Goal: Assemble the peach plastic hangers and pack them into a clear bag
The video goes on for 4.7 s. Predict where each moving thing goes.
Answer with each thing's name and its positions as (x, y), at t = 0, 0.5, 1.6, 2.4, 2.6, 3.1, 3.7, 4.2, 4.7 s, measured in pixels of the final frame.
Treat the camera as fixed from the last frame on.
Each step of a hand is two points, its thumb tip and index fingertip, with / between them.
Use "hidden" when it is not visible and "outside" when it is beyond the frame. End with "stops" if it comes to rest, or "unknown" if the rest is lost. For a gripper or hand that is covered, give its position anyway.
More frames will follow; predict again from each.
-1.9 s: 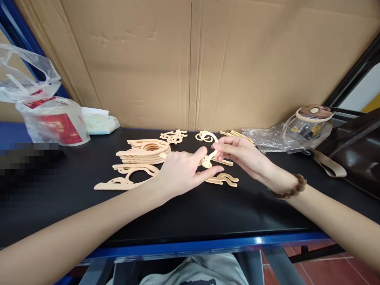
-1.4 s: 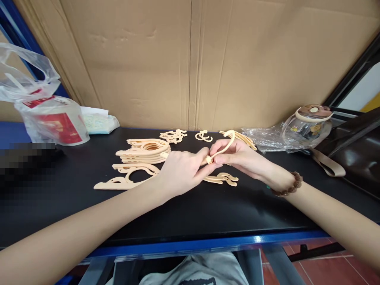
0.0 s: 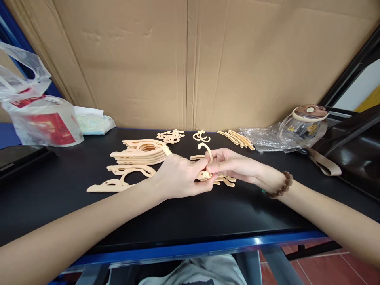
peach folding hanger with hook: (210, 161) (210, 159) (193, 126) (196, 133) (196, 134) (198, 134) (198, 136) (198, 140) (203, 146)
peach curved hanger arm: (199, 158) (199, 158) (207, 144) (206, 145) (206, 146) (207, 147) (208, 150) (207, 153) (209, 154)
left hand: (211, 172)/(205, 169) (207, 168)/(196, 166) (191, 133)/(196, 133) (197, 136)/(206, 134) (198, 138)/(206, 134) (199, 141)/(207, 134) (203, 145)/(208, 143) (201, 149)/(206, 147) (199, 155)/(202, 160)
right hand: (206, 171)/(208, 169) (204, 168)/(210, 164) (215, 146)/(214, 156) (212, 152)/(204, 150) (213, 152)/(205, 150) (213, 153)/(209, 154) (213, 155)/(210, 155) (211, 155)/(209, 155) (210, 157)/(208, 157)

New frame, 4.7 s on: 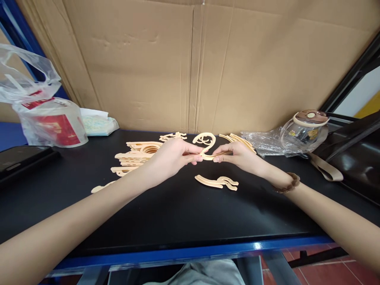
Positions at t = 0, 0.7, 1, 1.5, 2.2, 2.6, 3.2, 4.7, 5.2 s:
peach folding hanger with hook: (206, 150) (219, 121) (244, 138) (249, 145) (250, 149) (248, 151) (239, 152) (227, 146) (223, 151)
peach curved hanger arm: (211, 158) (227, 133) hidden hidden hidden hidden hidden hidden hidden
peach notched hanger end piece: (217, 180) (217, 180) (217, 180) (228, 180) (199, 158) (195, 150) (193, 157) (192, 136) (201, 153)
left hand: (203, 158)/(204, 163) (192, 146)/(199, 139) (207, 160)/(210, 156) (222, 189)/(234, 172) (209, 161)/(195, 160) (197, 152)/(186, 166) (209, 164)/(187, 166) (192, 149)/(197, 157) (206, 164)/(211, 148)
right hand: (213, 160)/(210, 160) (226, 135)/(229, 131) (212, 160)/(201, 147) (220, 154)/(211, 152) (217, 155)/(210, 150) (214, 160)/(209, 157) (209, 166)/(219, 173) (216, 162)/(218, 155) (213, 165)/(211, 147)

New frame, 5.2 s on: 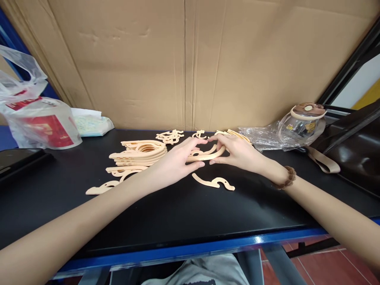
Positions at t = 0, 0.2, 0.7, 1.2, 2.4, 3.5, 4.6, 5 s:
peach folding hanger with hook: (220, 147) (218, 149) (212, 154) (207, 161) (193, 162) (199, 156) (180, 156) (179, 156)
peach notched hanger end piece: (214, 183) (214, 183) (214, 183) (214, 183) (214, 183) (225, 180) (228, 167) (227, 166)
left hand: (203, 161)/(208, 145) (198, 160)/(206, 155) (172, 161)/(194, 160) (170, 149)/(191, 153) (190, 156)/(197, 146) (209, 174)/(209, 169) (212, 168)/(206, 168) (211, 165)/(208, 165)
right hand: (210, 162)/(208, 143) (210, 164)/(208, 150) (213, 163)/(208, 151) (209, 167)/(202, 151) (212, 162)/(216, 163) (218, 174)/(224, 165) (219, 166)/(217, 169) (216, 162)/(216, 165)

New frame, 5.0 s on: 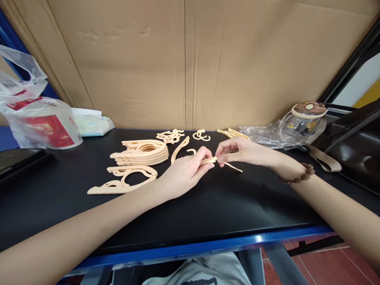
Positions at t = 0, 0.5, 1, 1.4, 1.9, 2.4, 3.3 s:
peach folding hanger with hook: (180, 155) (179, 154) (176, 157) (179, 159) (181, 161) (181, 162) (205, 166)
peach notched hanger end piece: (228, 165) (226, 160) (226, 166) (230, 174) (233, 178) (241, 174) (232, 166)
left hand: (212, 164)/(209, 164) (212, 161)/(209, 163) (214, 167)/(214, 163) (215, 177)/(214, 174) (215, 185)/(213, 180) (218, 177)/(216, 173) (200, 159)/(205, 154)
right hand: (217, 161)/(217, 164) (216, 156)/(215, 160) (216, 164)/(218, 166) (217, 176)/(220, 175) (217, 184)/(222, 181) (226, 184)/(222, 175) (228, 171)/(211, 163)

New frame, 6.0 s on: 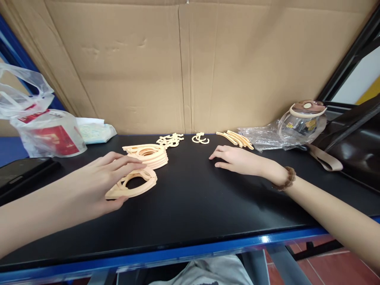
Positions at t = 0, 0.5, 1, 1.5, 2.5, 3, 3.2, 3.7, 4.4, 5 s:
peach folding hanger with hook: (137, 185) (142, 185) (140, 186) (128, 182) stops
peach plastic hanger hook: (201, 140) (201, 140) (201, 140) (202, 139) (205, 154) (202, 163) (203, 164) (209, 171) stops
peach notched hanger end piece: hidden hidden hidden hidden hidden (165, 138) (165, 135) (211, 139) (225, 174) (229, 185)
peach notched hanger end piece: hidden hidden hidden hidden (161, 129) (167, 126) (166, 123) (195, 125) (204, 164) (207, 163)
left hand: (125, 192)/(148, 174) (130, 194)/(143, 184) (133, 192)/(136, 190) (166, 135)/(157, 136) (163, 139)/(161, 139) (167, 139)/(163, 137) (166, 136)/(162, 135) (202, 143)/(199, 145) (205, 166)/(204, 155) (206, 166)/(206, 166)
right hand: (216, 164)/(210, 161) (216, 164)/(210, 162) (215, 164)/(210, 161) (201, 142)/(208, 143) (210, 157)/(214, 162) (209, 164)/(209, 168) (209, 166)/(210, 170) (215, 143)/(213, 158) (212, 159)/(221, 167) (231, 145)/(236, 148)

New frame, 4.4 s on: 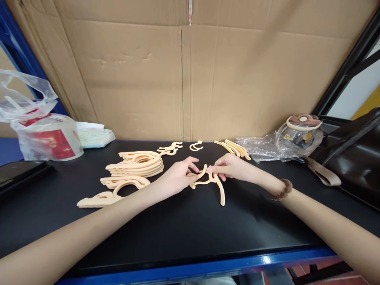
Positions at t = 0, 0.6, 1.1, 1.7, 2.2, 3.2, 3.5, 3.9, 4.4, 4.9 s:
peach plastic hanger hook: (204, 182) (204, 182) (204, 182) (204, 182) (204, 182) (196, 145) (182, 139) (197, 145) (203, 161) (207, 177)
peach notched hanger end piece: (219, 186) (223, 198) stops
peach notched hanger end piece: (200, 174) (202, 173) (202, 174) (202, 177) (199, 173) (187, 183) (187, 183) (187, 183) hidden hidden
peach curved hanger arm: (230, 148) (229, 148) (227, 170) (232, 190) (240, 186) (213, 163) (210, 156) (200, 174) (183, 179) (182, 198)
peach curved hanger arm: (224, 146) (223, 146) (219, 157) (212, 169) stops
left hand: (201, 176)/(201, 164) (202, 176)/(202, 176) (200, 179)/(201, 178) (205, 184)/(201, 182) (199, 177)/(194, 182) (206, 157)/(208, 160) (198, 148)/(201, 150) (205, 158)/(203, 163) (209, 175)/(209, 181) (219, 194)/(217, 198)
right hand: (208, 169)/(217, 178) (228, 155)/(234, 159) (224, 159)/(224, 159) (223, 186)/(222, 174) (232, 180)/(225, 168) (219, 146)/(213, 144) (213, 159)/(215, 159) (211, 168)/(212, 170) (204, 166)/(199, 167) (204, 176)/(201, 183)

